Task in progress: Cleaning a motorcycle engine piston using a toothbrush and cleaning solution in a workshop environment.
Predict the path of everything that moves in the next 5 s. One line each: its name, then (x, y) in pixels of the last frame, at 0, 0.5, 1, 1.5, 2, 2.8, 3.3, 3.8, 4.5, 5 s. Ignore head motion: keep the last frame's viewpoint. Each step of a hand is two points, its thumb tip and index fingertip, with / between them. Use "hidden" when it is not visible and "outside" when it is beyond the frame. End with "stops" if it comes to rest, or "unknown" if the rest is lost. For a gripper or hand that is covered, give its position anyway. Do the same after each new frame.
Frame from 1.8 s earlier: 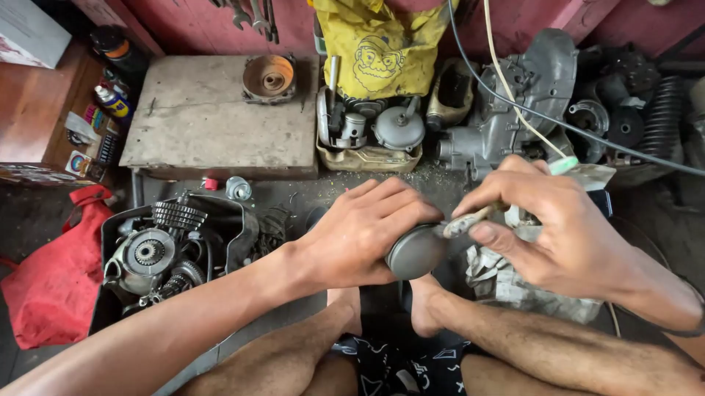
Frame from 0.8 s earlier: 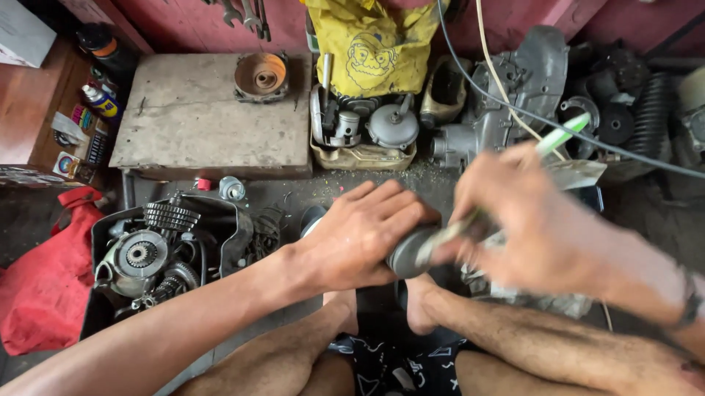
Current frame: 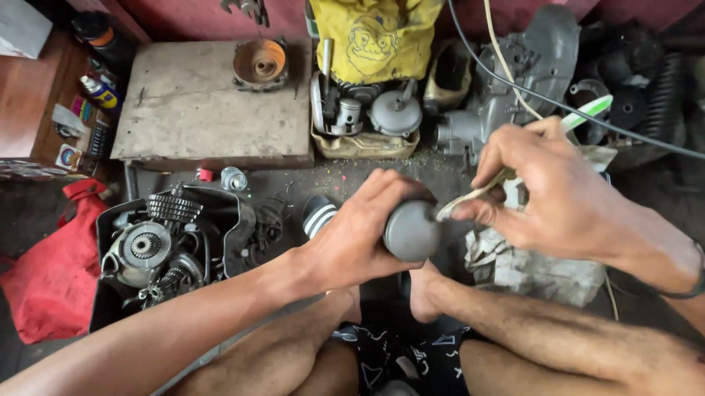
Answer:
grey metal piston: (412, 231) (410, 212) (416, 214) (417, 209) (416, 229) (413, 243) (414, 242) (417, 241) (423, 218) (429, 198)
green and white toothbrush: (522, 161) (497, 187) (504, 188) (497, 196) (496, 202) (528, 183) (529, 198) (516, 199) (516, 187) (545, 147)
left hand: (415, 258)/(428, 201) (433, 251)/(428, 209) (436, 257)/(431, 200) (442, 265)/(413, 161) (428, 280)/(418, 183) (426, 294)/(424, 200) (419, 295)/(419, 200) (425, 288)/(421, 197) (430, 258)/(431, 169) (432, 238)/(438, 146)
right hand: (459, 221)/(484, 190) (449, 228)/(473, 201) (447, 229)/(463, 207) (437, 244)/(460, 215) (444, 260)/(464, 237) (458, 247)/(480, 228) (455, 263)/(482, 245) (444, 257)/(464, 238) (441, 239)/(466, 223) (460, 200)/(482, 198)

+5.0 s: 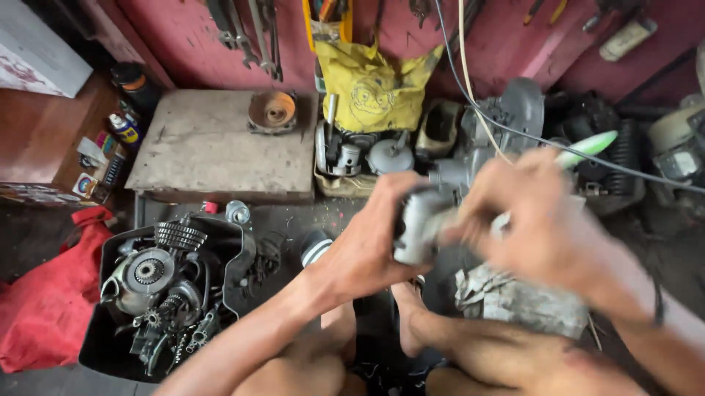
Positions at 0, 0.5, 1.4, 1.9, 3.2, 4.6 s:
grey metal piston: (420, 227) (407, 214) (390, 212) (405, 228) (408, 235) (396, 239)
green and white toothbrush: (520, 184) (501, 161) (464, 188) (487, 206) (521, 215) (495, 249)
left hand: (423, 264)/(427, 180) (410, 243)/(405, 168) (408, 243)/(392, 174) (417, 266)/(420, 194) (417, 262)/(427, 186) (409, 278)/(402, 193)
right hand: (447, 229)/(466, 227) (431, 198)/(457, 180) (409, 221)/(426, 212) (433, 254)/(445, 235) (454, 241)/(456, 239) (448, 259)/(455, 251)

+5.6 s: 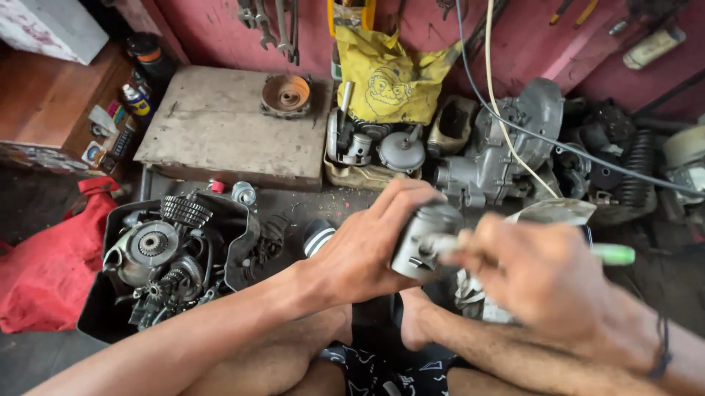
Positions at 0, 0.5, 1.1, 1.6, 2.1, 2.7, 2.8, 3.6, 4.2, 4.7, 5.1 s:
grey metal piston: (425, 242) (425, 237) (426, 243) (426, 242) (426, 250) (417, 237) (417, 244) (418, 247) (418, 241) (420, 246) (435, 264)
green and white toothbrush: (529, 249) (534, 240) (514, 268) (512, 262) (514, 256) (522, 246) (502, 266) (503, 259) (524, 232) (524, 238) (520, 279)
left hand: (425, 277)/(436, 195) (431, 277)/(431, 192) (421, 275)/(442, 204) (425, 273)/(435, 204) (415, 274)/(439, 210) (425, 274)/(430, 197) (435, 284)/(435, 206) (418, 285)/(437, 211) (427, 278)/(429, 204) (425, 280)/(434, 209) (438, 302)/(451, 230)
right hand: (461, 255)/(479, 255) (475, 241)/(486, 232) (432, 290)/(441, 287) (447, 276)/(455, 274) (454, 275)/(451, 272) (453, 260)/(469, 258) (416, 308)/(430, 291) (441, 277)/(460, 276) (463, 241)/(467, 235) (463, 251)/(461, 240) (435, 315)/(457, 302)

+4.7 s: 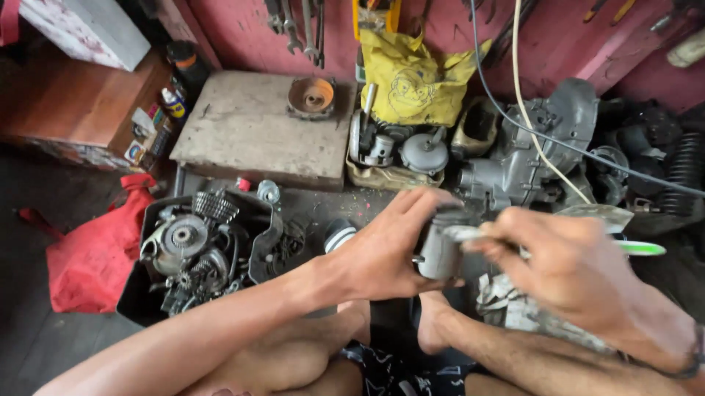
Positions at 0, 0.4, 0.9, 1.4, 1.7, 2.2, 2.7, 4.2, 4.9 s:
grey metal piston: (443, 244) (457, 263) (470, 263) (478, 277) (451, 282) (452, 234) (432, 191) (471, 247) (541, 258)
green and white toothbrush: (554, 241) (547, 283) (572, 283) (636, 275) (580, 262) (552, 263) (543, 212) (584, 279) (631, 298)
left hand: (446, 279)/(459, 207) (459, 302)/(476, 229) (481, 302)/(495, 225) (480, 323)/(505, 225) (460, 328)/(478, 221) (447, 281)/(475, 182) (455, 232)/(448, 152) (497, 296)/(468, 188) (582, 319)/(541, 208)
right hand: (488, 251)/(486, 240) (455, 315)/(478, 304) (490, 293)/(504, 296) (535, 283)/(522, 269) (531, 274)/(524, 267) (465, 287)/(473, 274) (466, 223)/(470, 212) (508, 297)/(495, 285) (564, 316)/(564, 298)

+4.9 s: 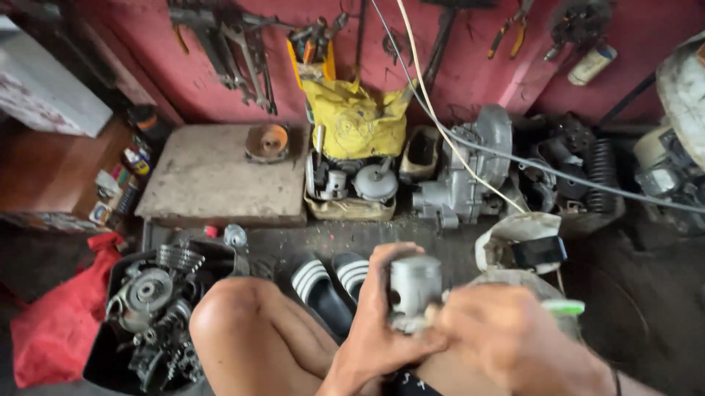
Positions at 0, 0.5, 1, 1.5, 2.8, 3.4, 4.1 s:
grey metal piston: (415, 291) (361, 282) (348, 288) (352, 303) (323, 304) (312, 305) (299, 289)
green and white toothbrush: (490, 316) (435, 292) (428, 281) (425, 277) (382, 327) (377, 295) (365, 255)
left hand: (449, 340)/(413, 248) (388, 327)/(368, 245) (375, 317)/(354, 248) (376, 330)/(355, 261) (342, 334)/(328, 268) (327, 335)/(314, 269) (323, 307)/(295, 249)
right hand: (447, 340)/(440, 324) (381, 306)/(392, 310) (386, 305)/(374, 290) (377, 283)/(388, 277) (351, 344)/(347, 331) (345, 344)/(320, 343) (336, 280)/(348, 270)

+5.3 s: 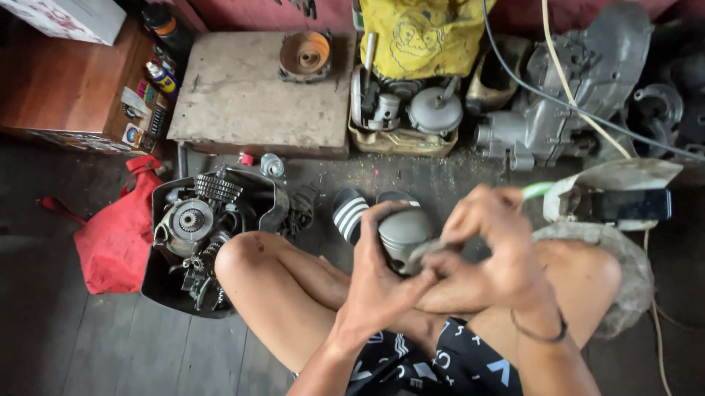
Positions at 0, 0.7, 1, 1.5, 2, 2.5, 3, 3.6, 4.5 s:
green and white toothbrush: (480, 223) (482, 229) (489, 224) (497, 224) (506, 220) (523, 218) (522, 221) (493, 226) (483, 229)
left hand: (429, 268)/(401, 204) (442, 265)/(406, 207) (431, 266)/(402, 204) (432, 259)/(399, 203) (435, 254)/(399, 197) (447, 245)/(402, 197) (439, 251)/(405, 198) (462, 254)/(406, 203) (445, 262)/(395, 200)
right hand: (431, 258)/(459, 248) (421, 269)/(455, 256) (427, 262)/(461, 247) (432, 258)/(465, 247) (438, 248)/(473, 241) (452, 235)/(489, 235) (447, 248)/(487, 244) (433, 260)/(462, 252) (429, 264)/(450, 257)

